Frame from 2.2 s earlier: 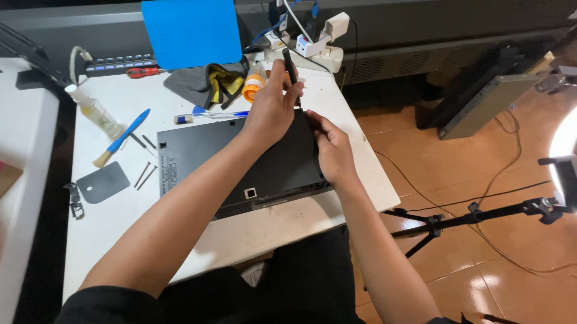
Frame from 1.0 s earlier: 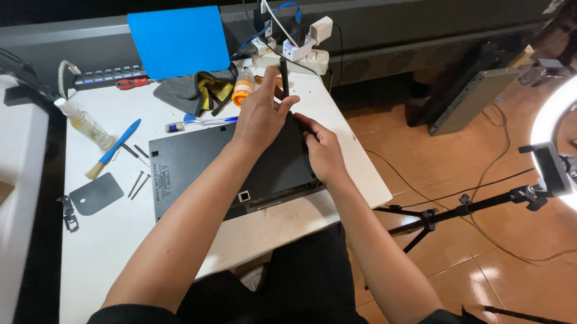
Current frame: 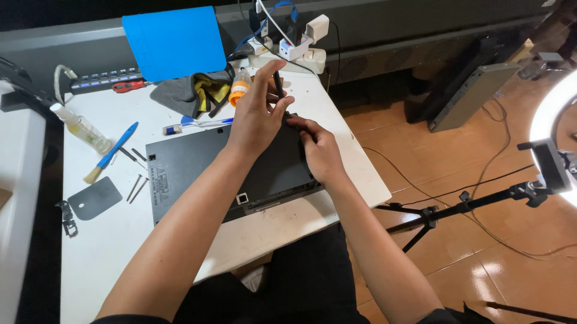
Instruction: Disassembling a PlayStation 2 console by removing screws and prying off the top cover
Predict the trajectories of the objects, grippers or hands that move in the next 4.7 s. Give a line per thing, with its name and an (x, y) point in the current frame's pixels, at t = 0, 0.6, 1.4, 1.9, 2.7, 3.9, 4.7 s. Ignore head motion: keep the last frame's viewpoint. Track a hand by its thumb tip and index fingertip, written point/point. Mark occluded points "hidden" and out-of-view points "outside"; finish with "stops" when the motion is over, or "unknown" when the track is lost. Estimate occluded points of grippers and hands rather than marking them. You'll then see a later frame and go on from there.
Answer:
black pen-style screwdriver: (279, 87) (279, 86) (277, 90) (279, 86) (270, 84) (255, 83) (272, 82)
left hand: (291, 99)/(282, 66) (283, 95)/(279, 58) (284, 95)/(284, 58) (283, 101)/(280, 56) (276, 101)/(263, 52) (271, 94)/(241, 55) (280, 96)/(268, 54)
right hand: (305, 134)/(287, 120) (302, 129)/(291, 113) (285, 133)/(288, 114) (283, 134)/(285, 114) (294, 132)/(292, 114) (296, 114)/(288, 112) (297, 110)/(289, 112)

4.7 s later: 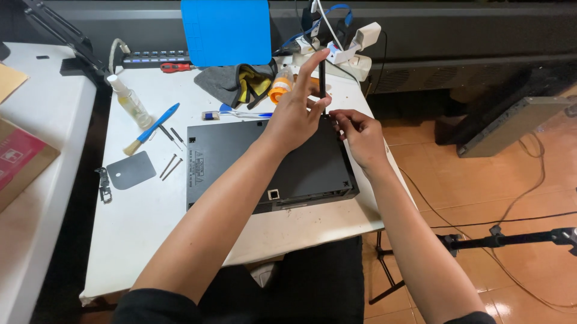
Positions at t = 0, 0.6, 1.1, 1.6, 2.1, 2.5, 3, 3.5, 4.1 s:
black pen-style screwdriver: (323, 84) (334, 86) (329, 88) (337, 88) (333, 85) (320, 79) (321, 74) (320, 78) (322, 80)
left hand: (328, 99)/(326, 55) (329, 102)/(334, 97) (338, 105)/(333, 86) (346, 106)/(333, 98) (337, 103)/(340, 83) (337, 102)/(317, 96) (319, 92)/(321, 92) (317, 95)/(320, 91) (328, 111)/(317, 101)
right hand: (339, 115)/(330, 116) (317, 77)/(335, 63) (320, 76)/(323, 62) (332, 66)/(332, 52) (334, 70)/(330, 51) (339, 103)/(331, 97) (328, 116)/(328, 113) (334, 118)/(330, 118) (331, 100)/(333, 94)

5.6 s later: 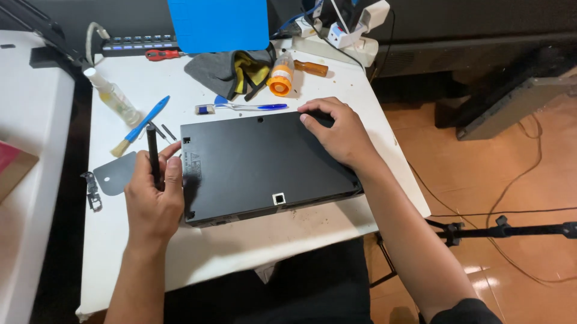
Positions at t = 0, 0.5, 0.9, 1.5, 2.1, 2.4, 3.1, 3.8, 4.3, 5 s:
left hand: (173, 153)/(168, 172) (181, 165)/(172, 178) stops
right hand: (303, 116)/(299, 110) (316, 115)/(299, 109) (316, 115)/(298, 110) (316, 118)/(300, 113) (308, 120)/(297, 115) (304, 118)/(298, 114) (303, 119)/(297, 115) (311, 144)/(308, 124) (296, 146)/(302, 120) (292, 143)/(295, 116)

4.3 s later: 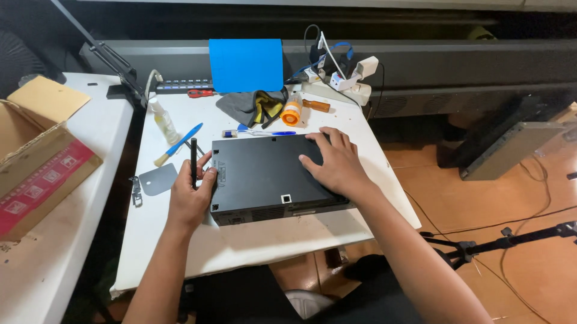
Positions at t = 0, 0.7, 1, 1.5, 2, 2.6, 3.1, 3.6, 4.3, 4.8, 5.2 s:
left hand: (210, 169)/(203, 176) (210, 168)/(204, 176) (211, 168)/(205, 177) (211, 170)/(203, 179) (212, 169)/(203, 179) (213, 169)/(204, 179) (212, 168)/(205, 178) (210, 167)/(198, 177) (209, 166)/(209, 163) (209, 167)/(207, 180) (208, 167)/(207, 178)
right hand: (302, 157)/(308, 139) (299, 154)/(302, 136) (299, 155)/(303, 136) (301, 155)/(304, 135) (300, 155)/(304, 136) (298, 155)/(304, 137) (299, 156)/(302, 137) (301, 157)/(303, 134) (296, 157)/(294, 133) (343, 122)/(332, 126) (329, 126)/(317, 128)

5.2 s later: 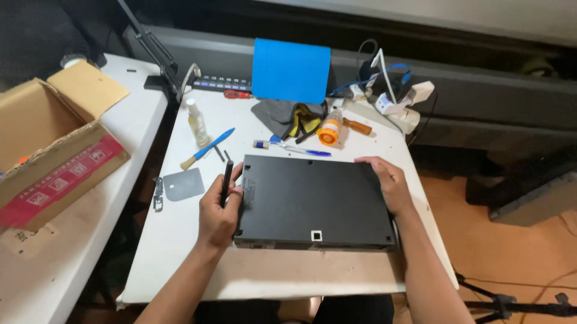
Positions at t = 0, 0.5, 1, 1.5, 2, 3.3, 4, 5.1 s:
black pen-style screwdriver: (225, 185) (224, 175) (224, 170) (209, 131) (204, 136) (187, 132) (234, 162) (234, 191)
black plastic console cover: (313, 199) (316, 197) (316, 195) (317, 170) (324, 155) (311, 165) (345, 125) (335, 147)
left hand: (237, 186)/(234, 198) (238, 182)/(235, 195) (244, 177)/(239, 197) (237, 144)/(221, 159) (236, 141)/(217, 159) (208, 137)/(204, 145) (233, 171)/(229, 167) (227, 146)/(220, 114)
right hand: (372, 157)/(357, 157) (385, 149)/(360, 155) (389, 148)/(370, 148) (395, 135)/(418, 109) (408, 162)/(420, 128) (383, 169)/(393, 145) (402, 161)/(417, 147) (399, 169)/(407, 150)

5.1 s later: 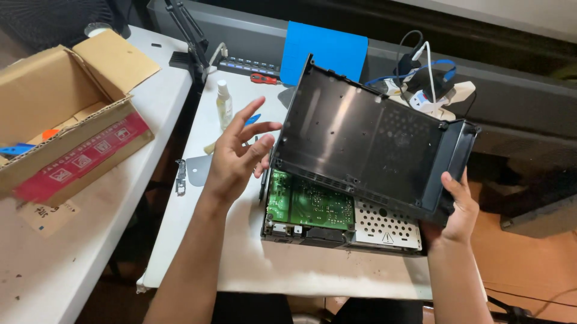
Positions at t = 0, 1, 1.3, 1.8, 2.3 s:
black plastic console cover: (370, 144) (318, 81) (325, 87) (297, 174) outside
left hand: (270, 136)/(261, 100) (248, 122)/(230, 97) (247, 120)/(239, 98) (187, 207)/(162, 159) outside
right hand: (444, 175)/(453, 154) (471, 182)/(444, 160) (459, 184)/(439, 166) (444, 188)/(409, 148) (352, 238)/(329, 206)

